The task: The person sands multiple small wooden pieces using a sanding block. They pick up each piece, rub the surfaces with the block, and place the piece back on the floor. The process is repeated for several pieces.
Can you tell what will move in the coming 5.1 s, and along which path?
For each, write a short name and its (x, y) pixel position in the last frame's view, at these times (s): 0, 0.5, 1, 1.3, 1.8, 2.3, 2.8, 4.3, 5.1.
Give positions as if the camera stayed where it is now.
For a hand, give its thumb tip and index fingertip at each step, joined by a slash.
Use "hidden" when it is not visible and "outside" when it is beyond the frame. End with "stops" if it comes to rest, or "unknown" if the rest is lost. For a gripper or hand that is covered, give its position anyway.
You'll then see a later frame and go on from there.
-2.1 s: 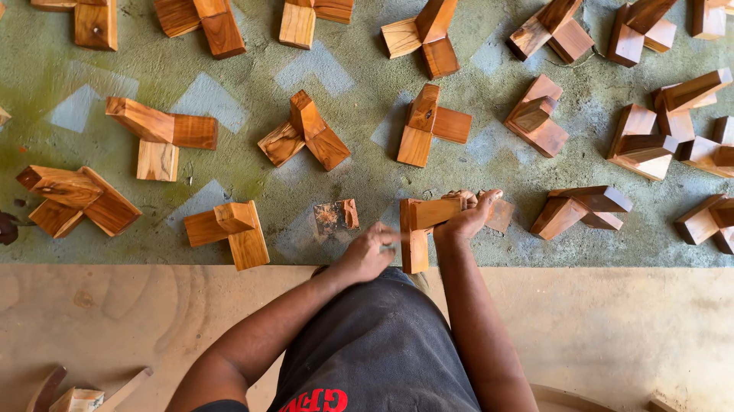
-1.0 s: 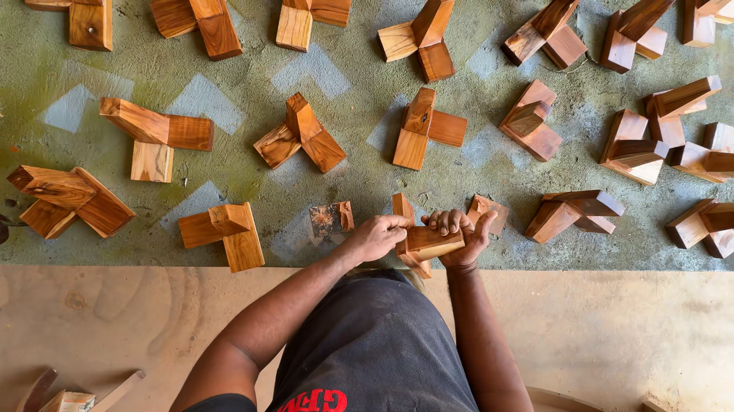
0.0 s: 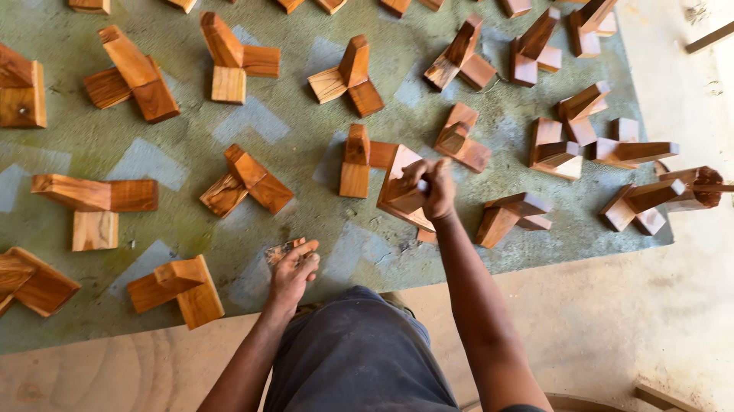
wooden furniture leg with L-shaped base: (407, 191) (507, 168) (441, 182) stops
wooden furniture leg with L-shaped base: (460, 138) (460, 138) (460, 138) (479, 125) (515, 105) (433, 254) (416, 279) (428, 272) (447, 190)
left hand: (317, 256)/(316, 243) (390, 254)/(381, 244) (454, 222)/(441, 214) (461, 209)/(447, 200) (456, 197)/(441, 185) (476, 206)/(496, 190) (430, 248)/(448, 240) (431, 242)/(447, 237) (383, 259)/(378, 242)
right hand: (451, 160)/(417, 183) (486, 170)/(481, 180) (552, 130)/(543, 133) (543, 96)/(564, 78) (633, 62)/(624, 60) (500, 227)/(476, 227) (446, 261)/(435, 256) (468, 247)/(427, 239) (481, 176)/(472, 170)

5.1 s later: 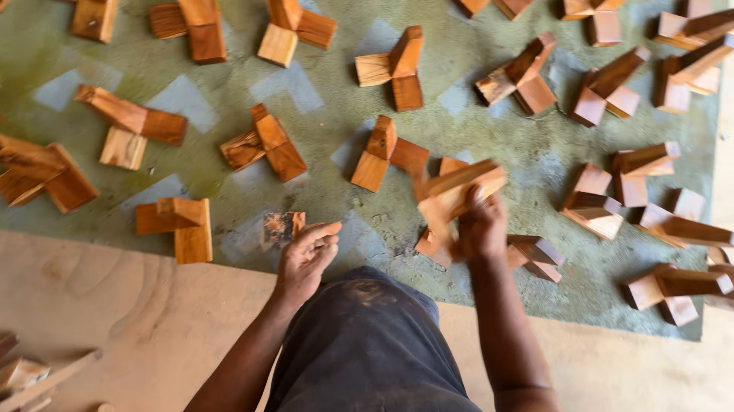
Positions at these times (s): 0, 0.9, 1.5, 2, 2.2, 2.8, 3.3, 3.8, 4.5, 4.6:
wooden furniture leg with L-shaped base: (456, 197) (523, 162) stops
wooden furniture leg with L-shaped base: (385, 152) (385, 152) (376, 154) (360, 195) (349, 206) (344, 206) (350, 205) (362, 205) (355, 209) (357, 209)
left hand: (334, 247)/(335, 227) (351, 235)/(350, 218) (314, 239)/(312, 221) (320, 228)/(321, 212) (324, 226)/(324, 210) (319, 233)/(319, 216) (333, 244)/(329, 227) (327, 207)/(325, 184) (320, 201)/(310, 170) (314, 199)/(302, 165)
right hand: (478, 191)/(472, 181) (550, 196)/(544, 194) (393, 174)/(420, 138) (373, 198)/(372, 176) (366, 206)/(356, 185) (343, 221)/(344, 179) (352, 162)/(351, 168) (328, 144)/(325, 153) (311, 145)/(313, 157) (313, 144)/(314, 156)

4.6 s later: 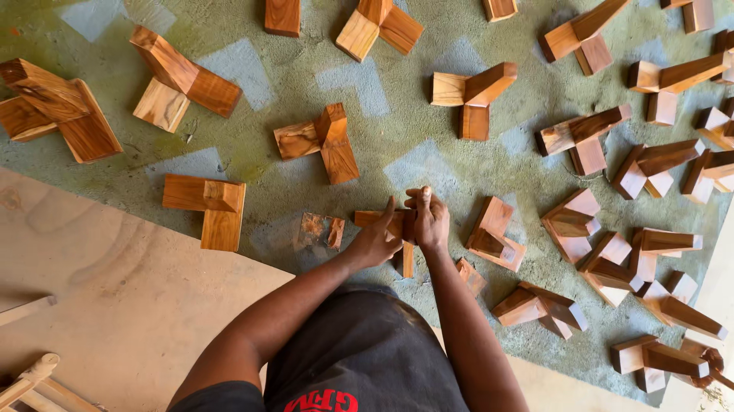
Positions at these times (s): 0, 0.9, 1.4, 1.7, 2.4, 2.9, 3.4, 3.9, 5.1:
left hand: (403, 243)/(392, 197) (390, 265)/(393, 233) (345, 253)/(349, 226) (329, 256)/(325, 224) (392, 245)/(391, 213) (391, 249)/(392, 216) (390, 269)/(393, 236) (393, 270)/(394, 234) (393, 276)/(395, 245)

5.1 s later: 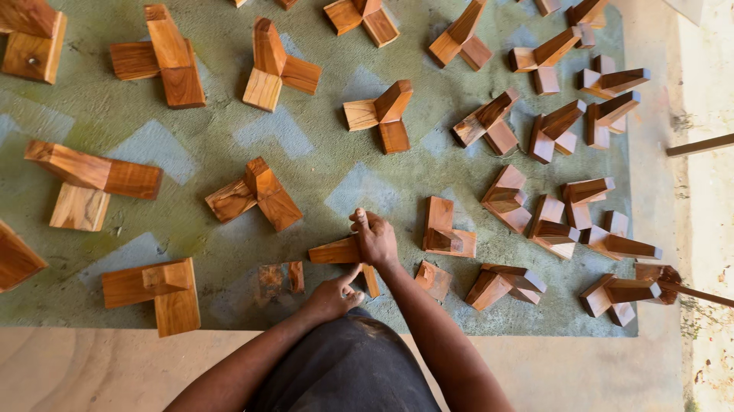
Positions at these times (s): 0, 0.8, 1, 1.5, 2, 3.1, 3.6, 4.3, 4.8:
wooden furniture leg with L-shaped base: (349, 254) (347, 254) (349, 253) (371, 244) (364, 234) stops
left hand: (367, 295)/(361, 266) (359, 293)/(356, 266) (335, 276)/(330, 252) (339, 263)/(337, 241) (363, 251)/(363, 220) (360, 269)/(366, 236) (362, 266)/(362, 230) (364, 257)/(368, 214) (358, 281)/(365, 246)
right hand: (357, 208)/(353, 217) (380, 204)/(358, 212) (390, 255)/(379, 238) (386, 261)/(394, 263) (378, 219)/(378, 218) (374, 214)/(374, 214) stops

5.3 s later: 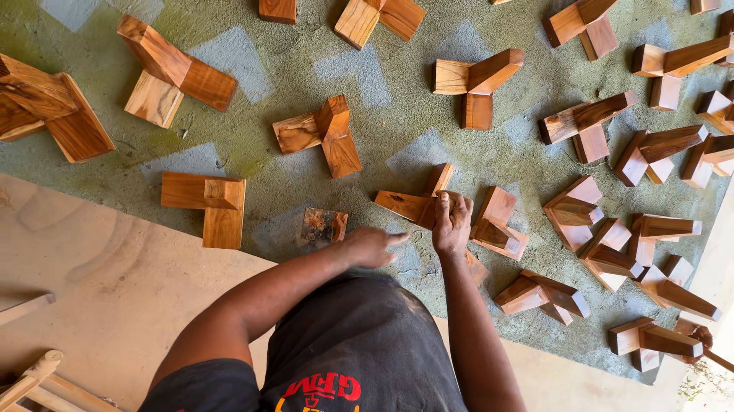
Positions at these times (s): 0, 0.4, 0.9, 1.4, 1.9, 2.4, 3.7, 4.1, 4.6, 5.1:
wooden furniture leg with L-shaped base: (423, 206) (424, 204) (441, 219) (430, 222) stops
left hand: (399, 255)/(414, 227) (390, 242)/(397, 215) (403, 248)/(414, 215) (413, 247)/(435, 221) (421, 253)/(442, 207) (427, 264)/(439, 216) (406, 265)/(421, 235) (405, 266)/(420, 241) (404, 263)/(419, 241) (404, 256)/(422, 246)
right hand: (444, 194)/(441, 194) (418, 227)/(443, 190) (488, 186)/(468, 188) (479, 187)/(455, 193) (478, 186)/(455, 193) (485, 186)/(460, 193) (481, 187)/(460, 191) (484, 187)/(463, 190) (484, 184)/(466, 188) (482, 184)/(459, 192)

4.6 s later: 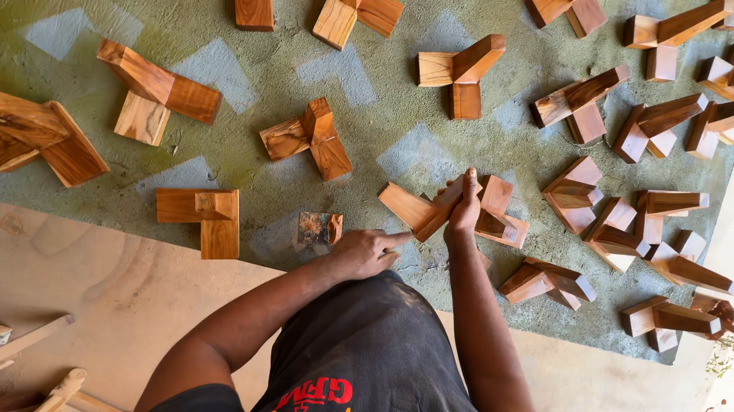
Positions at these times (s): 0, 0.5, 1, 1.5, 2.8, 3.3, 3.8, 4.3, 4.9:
left hand: (400, 257)/(413, 234) (399, 250)/(416, 238) (385, 249)/(403, 237) (395, 233)/(396, 212) (401, 236)/(399, 213) (327, 245)/(325, 218) (337, 244)/(329, 236) (397, 242)/(399, 207) (398, 235)/(400, 205)
right hand: (474, 171)/(458, 176) (472, 171)/(452, 180) (483, 177)/(464, 181) (483, 209)/(461, 200) stops

